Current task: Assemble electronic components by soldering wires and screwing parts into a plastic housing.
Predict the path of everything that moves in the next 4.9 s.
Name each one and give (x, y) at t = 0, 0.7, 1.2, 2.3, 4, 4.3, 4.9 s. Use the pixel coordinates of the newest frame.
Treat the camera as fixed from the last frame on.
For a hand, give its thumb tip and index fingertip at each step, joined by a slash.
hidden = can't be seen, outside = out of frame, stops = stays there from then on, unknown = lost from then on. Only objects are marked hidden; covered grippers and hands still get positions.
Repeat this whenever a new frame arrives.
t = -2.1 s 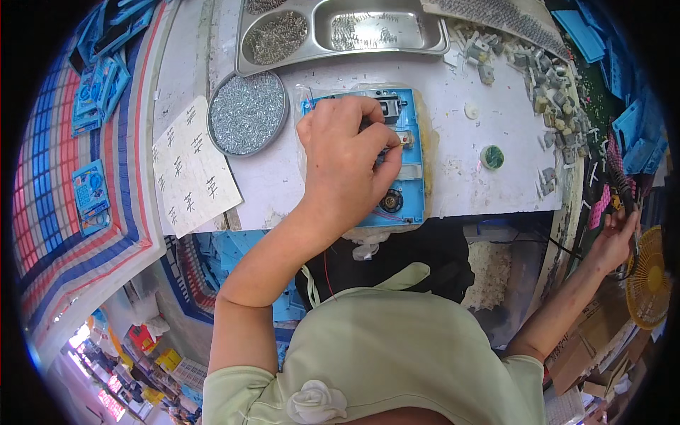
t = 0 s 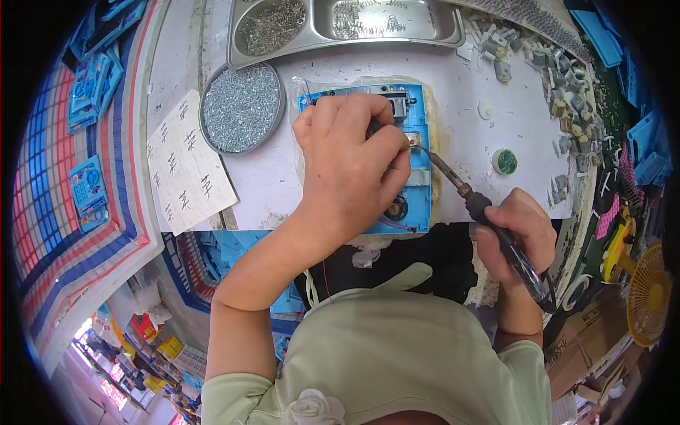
black soldering iron: (489, 215) (487, 210) (512, 206) (510, 203) (502, 197) (494, 197) (487, 197)
left hand: (394, 155)/(397, 146) (394, 155)/(397, 146) (393, 156)/(397, 145) (391, 159)/(396, 147) (387, 148)/(402, 131) stops
right hand: (474, 224)/(490, 208) (473, 219)/(492, 202) (498, 218)/(520, 196) (492, 212)/(517, 194) (487, 206)/(510, 187) (476, 208)/(499, 189) (470, 209)/(490, 189)

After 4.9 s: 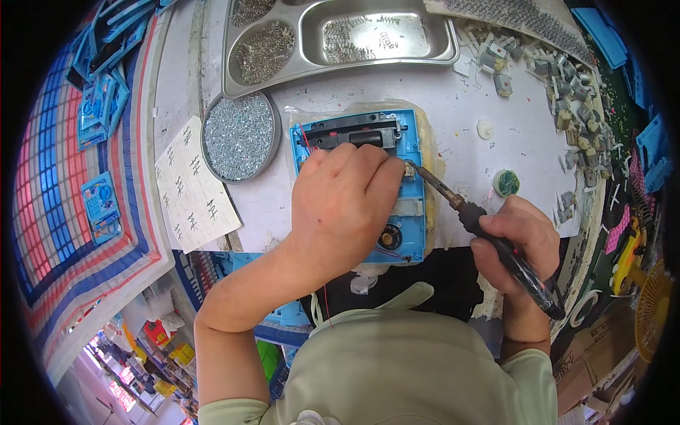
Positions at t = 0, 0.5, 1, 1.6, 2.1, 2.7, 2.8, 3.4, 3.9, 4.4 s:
black soldering iron: (482, 226) (489, 227) (489, 228) (491, 229) (491, 230) (503, 224) (496, 223) (365, 120) (376, 104) (379, 111)
red and blue wire pair: (307, 140) (307, 140) (307, 140) (307, 140) (307, 140) (307, 140) (322, 156) (322, 158) (335, 160) (335, 161)
left hand: (385, 179)/(397, 164) (384, 178)/(395, 165) (384, 178)/(395, 165) (383, 192)/(394, 179) (382, 187)/(393, 176) (323, 172)/(292, 142) (332, 164)/(322, 146) (354, 156)/(354, 144) (357, 165)/(358, 154) (362, 160)/(355, 149)
right hand: (465, 239)/(485, 220) (470, 238)/(492, 219) (470, 240)/(491, 221) (474, 240)/(497, 219) (473, 239)/(496, 222) (492, 236)/(515, 216) (486, 237)/(507, 214) (356, 150)/(335, 95) (367, 142)/(355, 81) (371, 152)/(359, 93)

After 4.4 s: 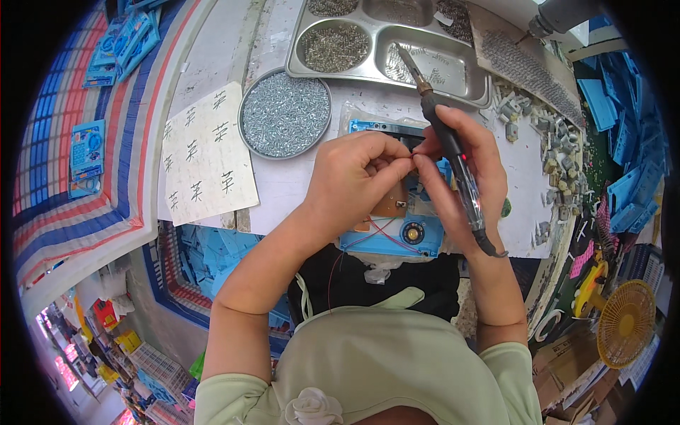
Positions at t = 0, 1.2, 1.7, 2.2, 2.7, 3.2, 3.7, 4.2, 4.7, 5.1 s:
black soldering iron: (442, 130) (489, 219) (467, 221) (467, 219) (470, 222) (464, 218) (465, 213) (476, 222) (486, 225) (496, 230)
left hand: (407, 164)/(401, 155) (397, 166)/(388, 164) (395, 163)/(387, 162) (394, 164)/(388, 161) (395, 164)/(388, 161) (395, 162)/(388, 161) (397, 162)/(389, 163) (397, 162)/(388, 161) (392, 161)/(385, 160) (391, 163)/(386, 162)
right hand: (422, 159)/(436, 112) (471, 228)/(498, 212) (449, 223)/(470, 213) (448, 222)/(467, 210) (453, 226)/(473, 215) (450, 220)/(465, 208) (448, 218)/(464, 204) (460, 225)/(480, 214) (470, 229)/(492, 216) (478, 234)/(504, 223)

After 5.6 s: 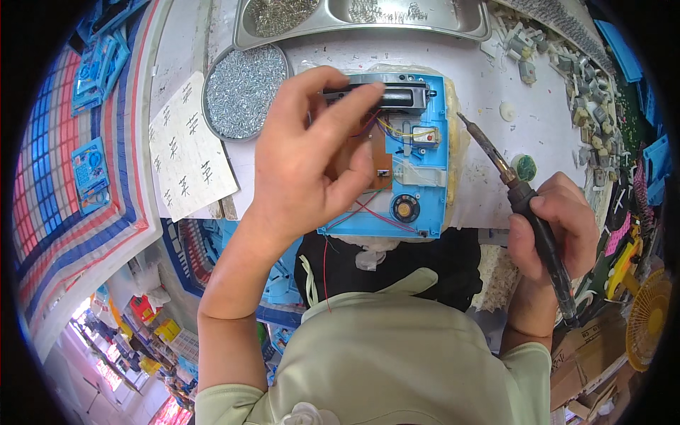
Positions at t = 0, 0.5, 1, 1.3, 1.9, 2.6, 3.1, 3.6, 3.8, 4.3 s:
black soldering iron: (526, 206) (545, 216) (544, 232) (466, 226) (499, 249) (481, 250) (513, 245) (511, 241) (495, 247) (486, 247)
left hand: (357, 141)/(372, 92) (410, 186)/(431, 166) (393, 179)/(404, 173) (387, 187)/(395, 178) (391, 192)/(396, 183) stops
right hand: (507, 211)/(539, 199) (524, 222)/(559, 212) (531, 249)/(561, 219) (427, 260)/(460, 220) (494, 255)/(506, 235) (474, 248)/(481, 234) (509, 255)/(523, 234) (509, 250)/(521, 227) (491, 254)/(501, 235) (479, 253)/(487, 236)

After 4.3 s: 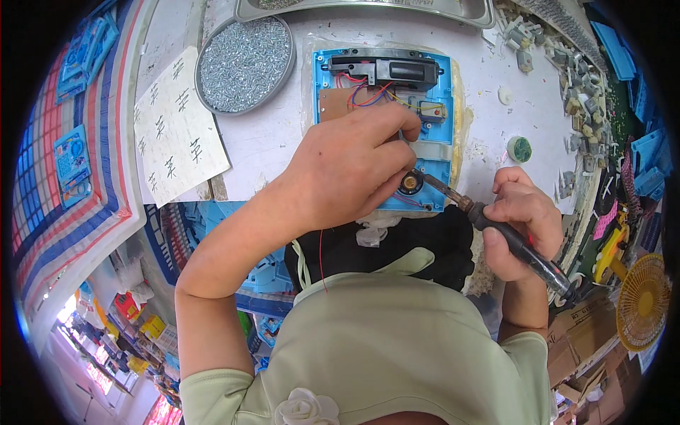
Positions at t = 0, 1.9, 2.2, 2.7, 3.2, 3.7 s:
black soldering iron: (491, 222) (584, 227) (591, 222) (569, 190) (580, 195) (638, 310)
left hand: (391, 171)/(404, 162) (403, 125)/(413, 115) (403, 125)/(416, 115) (417, 124)/(425, 119) (413, 123)/(424, 117) (385, 118)/(391, 108)
right hand: (484, 228)/(491, 211) (533, 225)/(543, 209) (533, 220)/(543, 203) (503, 200)/(519, 183) (515, 206)/(531, 189) (630, 313)/(632, 309)

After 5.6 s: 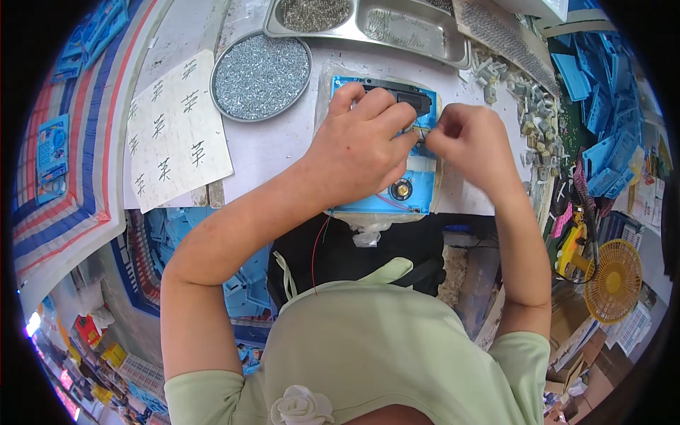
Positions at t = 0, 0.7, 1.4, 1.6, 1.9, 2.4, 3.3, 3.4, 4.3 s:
blue plastic back cover: hidden hidden hidden hidden hidden hidden (600, 99) (594, 105) (408, 130)
left hand: (397, 154)/(414, 138) (395, 157)/(412, 139) (389, 150)/(402, 139) (377, 173)/(393, 162) (377, 186)/(397, 173) (386, 155)/(403, 142) (348, 157)/(371, 143) (374, 159)/(400, 147) (387, 141)/(349, 62)
right hand: (432, 135)/(443, 135) (433, 131)/(435, 137) (428, 134)/(436, 135) (427, 193)/(437, 184) (400, 196)/(411, 187) (419, 134)/(433, 132) (588, 103)/(588, 104) (586, 106)/(589, 108) (443, 182)/(466, 140)

